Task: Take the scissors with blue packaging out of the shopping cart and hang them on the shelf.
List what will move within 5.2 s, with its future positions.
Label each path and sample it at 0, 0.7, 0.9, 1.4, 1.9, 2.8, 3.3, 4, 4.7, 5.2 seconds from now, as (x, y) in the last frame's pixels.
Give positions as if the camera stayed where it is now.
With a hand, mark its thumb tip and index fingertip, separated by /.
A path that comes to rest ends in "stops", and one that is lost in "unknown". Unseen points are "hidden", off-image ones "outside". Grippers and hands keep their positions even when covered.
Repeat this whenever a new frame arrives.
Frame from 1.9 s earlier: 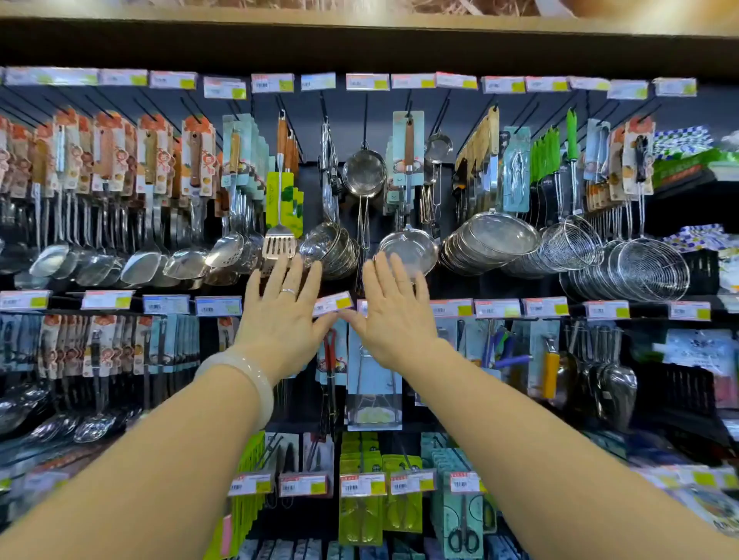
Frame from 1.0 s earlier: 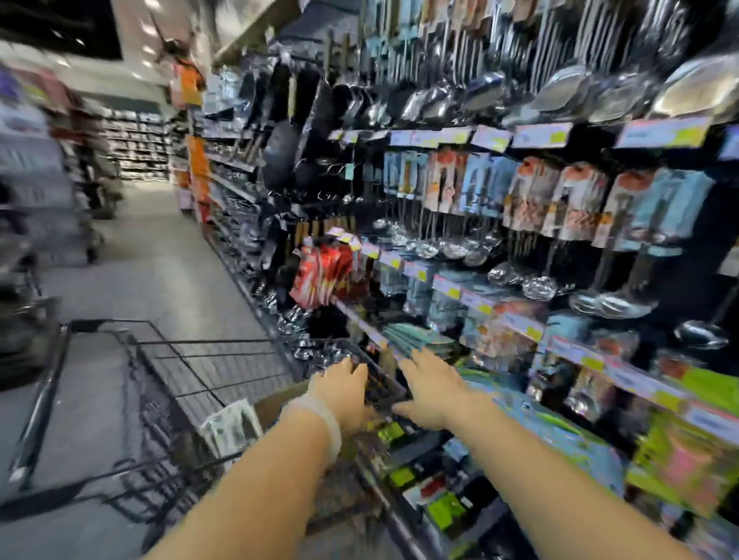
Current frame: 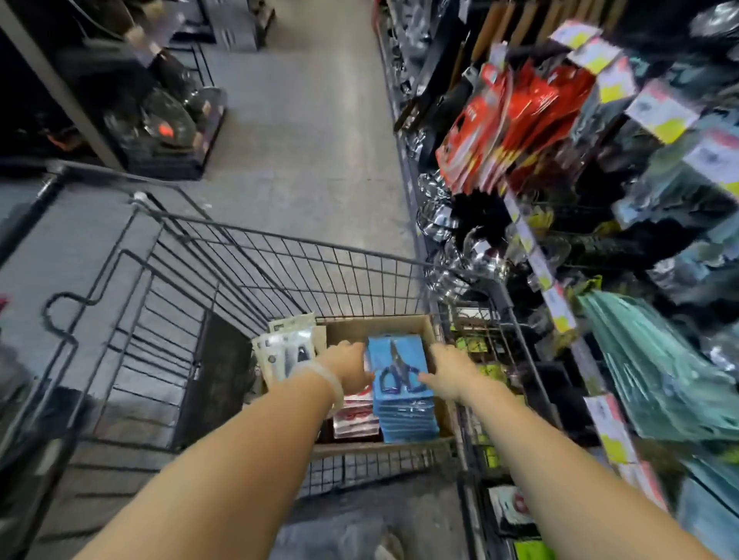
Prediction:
scissors in blue packaging: (398, 367) (389, 362) (369, 367) (347, 360) (415, 336) hidden hidden hidden hidden hidden
scissors in blue packaging: hidden (405, 313) (405, 313) (400, 340) (478, 335) hidden hidden hidden hidden hidden
left hand: (376, 369)/(365, 353) (402, 359)/(384, 367) (375, 372)/(366, 375) (347, 371)/(347, 362) (402, 340)/(408, 336) unknown
right hand: (414, 374)/(430, 355) (385, 372)/(409, 368) (389, 365)/(401, 371) (401, 371)/(419, 374) (460, 378)/(475, 370) unknown

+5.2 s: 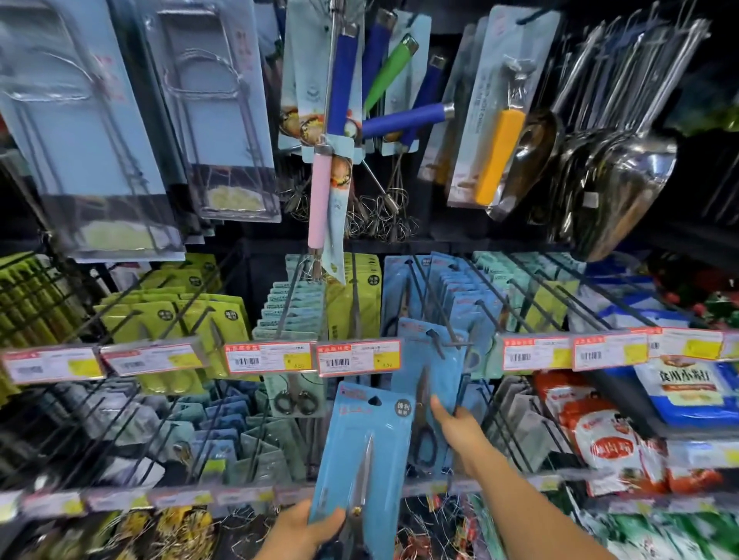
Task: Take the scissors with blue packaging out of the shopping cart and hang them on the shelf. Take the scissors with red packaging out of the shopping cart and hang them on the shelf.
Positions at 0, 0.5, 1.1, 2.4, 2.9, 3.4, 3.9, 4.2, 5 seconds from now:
scissors in blue packaging: (361, 485) (371, 484) (433, 459) (409, 381) stops
scissors in blue packaging: (425, 395) (432, 380) (430, 339) hidden hidden hidden hidden hidden hidden
left hand: (343, 527)/(344, 517) (376, 523)/(362, 513) (416, 467)/(411, 463) (156, 520)/(133, 467) outside unknown
right hand: (428, 392)/(434, 404) (431, 384)/(422, 412) (449, 451)/(445, 439) (218, 487)/(224, 447) outside outside outside outside outside

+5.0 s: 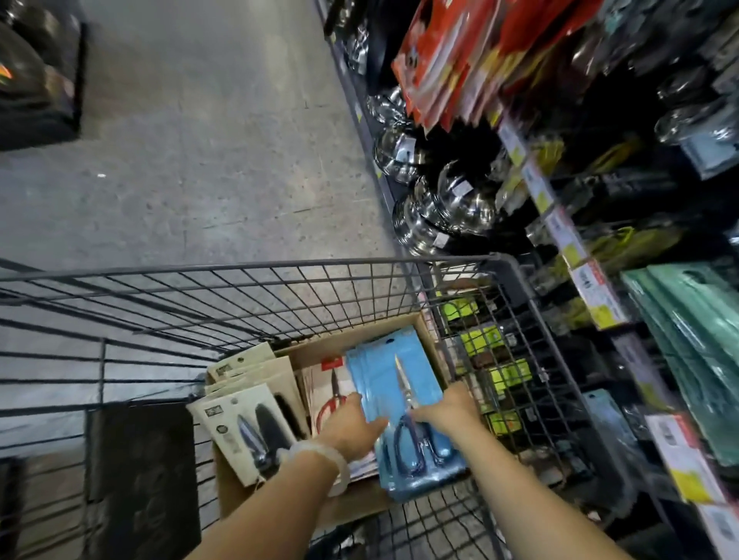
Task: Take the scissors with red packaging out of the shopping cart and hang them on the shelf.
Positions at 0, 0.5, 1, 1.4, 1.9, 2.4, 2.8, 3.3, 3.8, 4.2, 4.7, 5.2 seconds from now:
scissors in blue packaging: (410, 404) (331, 411) (335, 412) (434, 388) outside hidden hidden hidden hidden hidden hidden hidden
scissors in blue packaging: hidden (400, 418) (419, 442) outside hidden hidden hidden hidden hidden hidden hidden hidden
left hand: (388, 416)/(370, 402) (329, 399)/(319, 388) (332, 405)/(328, 394) (428, 393)/(430, 380) outside unknown
right hand: (402, 414)/(435, 401) (394, 395)/(421, 380) (407, 429)/(432, 413) (537, 451)/(559, 458) unknown

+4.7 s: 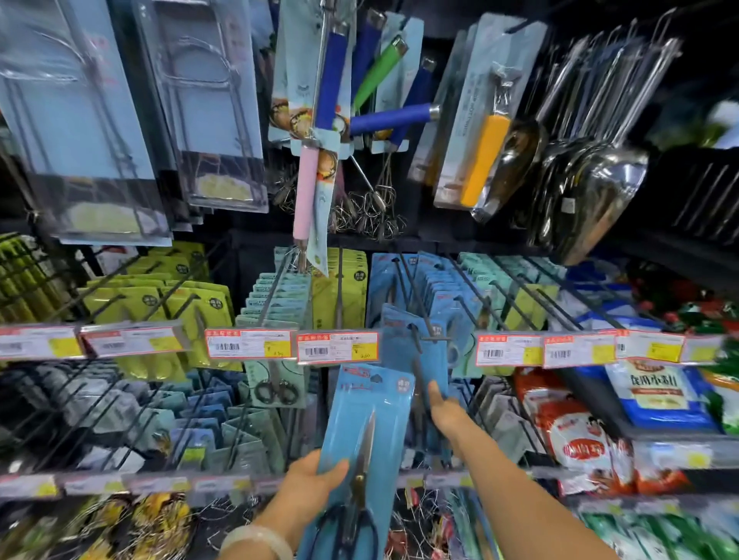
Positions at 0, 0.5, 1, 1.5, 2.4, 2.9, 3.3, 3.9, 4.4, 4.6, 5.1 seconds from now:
scissors in blue packaging: (360, 471) (365, 469) (408, 436) (406, 390) hidden hidden hidden hidden hidden hidden hidden
scissors in blue packaging: (418, 369) (415, 342) (415, 342) hidden hidden hidden hidden hidden hidden hidden hidden
left hand: (346, 462)/(348, 453) (351, 462)/(355, 454) (395, 426)/(396, 422) (397, 393)/(381, 385) outside unknown
right hand: (431, 379)/(438, 400) (419, 397)/(402, 416) (422, 424)/(421, 408) (413, 382)/(419, 381) outside outside outside outside outside outside outside

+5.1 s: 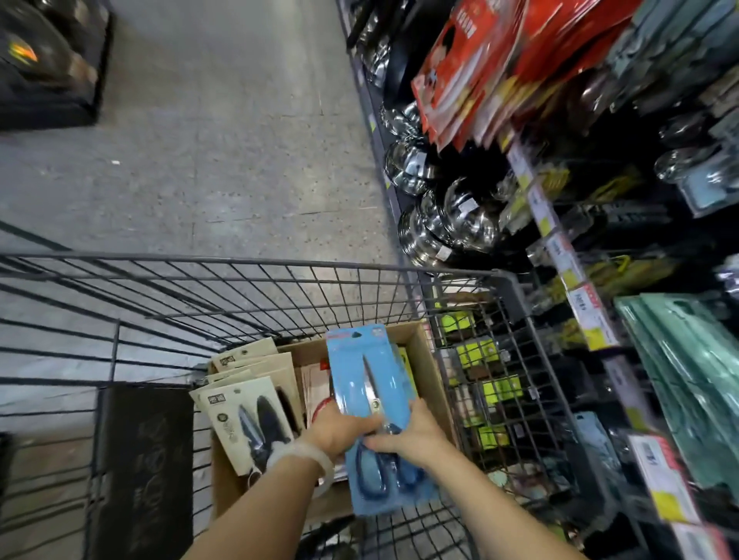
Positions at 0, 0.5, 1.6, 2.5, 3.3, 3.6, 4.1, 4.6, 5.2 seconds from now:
scissors in blue packaging: (378, 416) (321, 422) outside hidden hidden hidden hidden hidden hidden
left hand: (377, 424)/(373, 413) (323, 423)/(316, 411) outside unknown
right hand: (363, 444)/(391, 414) (381, 427)/(421, 397) outside unknown

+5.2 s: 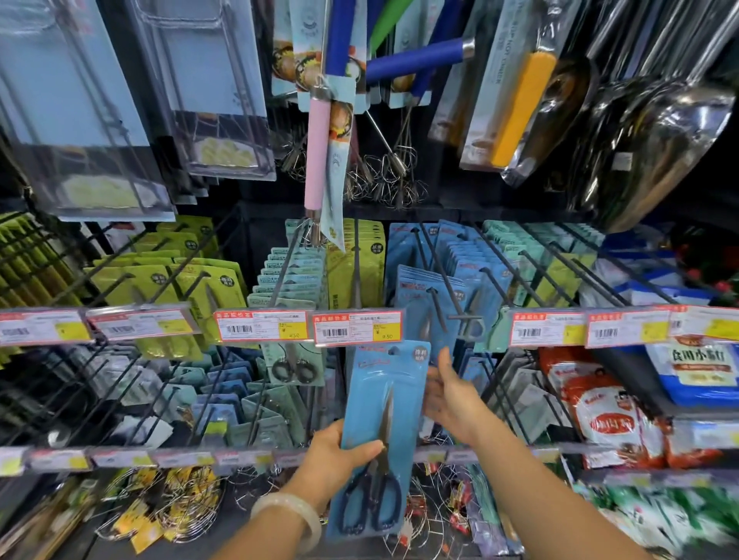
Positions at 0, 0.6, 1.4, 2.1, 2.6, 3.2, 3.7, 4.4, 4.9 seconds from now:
scissors in blue packaging: (380, 441) (435, 402) (427, 364) hidden hidden hidden hidden hidden hidden
left hand: (381, 445)/(373, 428) (428, 395)/(426, 396) (356, 404)/(334, 407) outside unknown
right hand: (436, 352)/(411, 377) (452, 384)/(450, 370) (414, 379)/(438, 378) outside outside outside outside outside outside

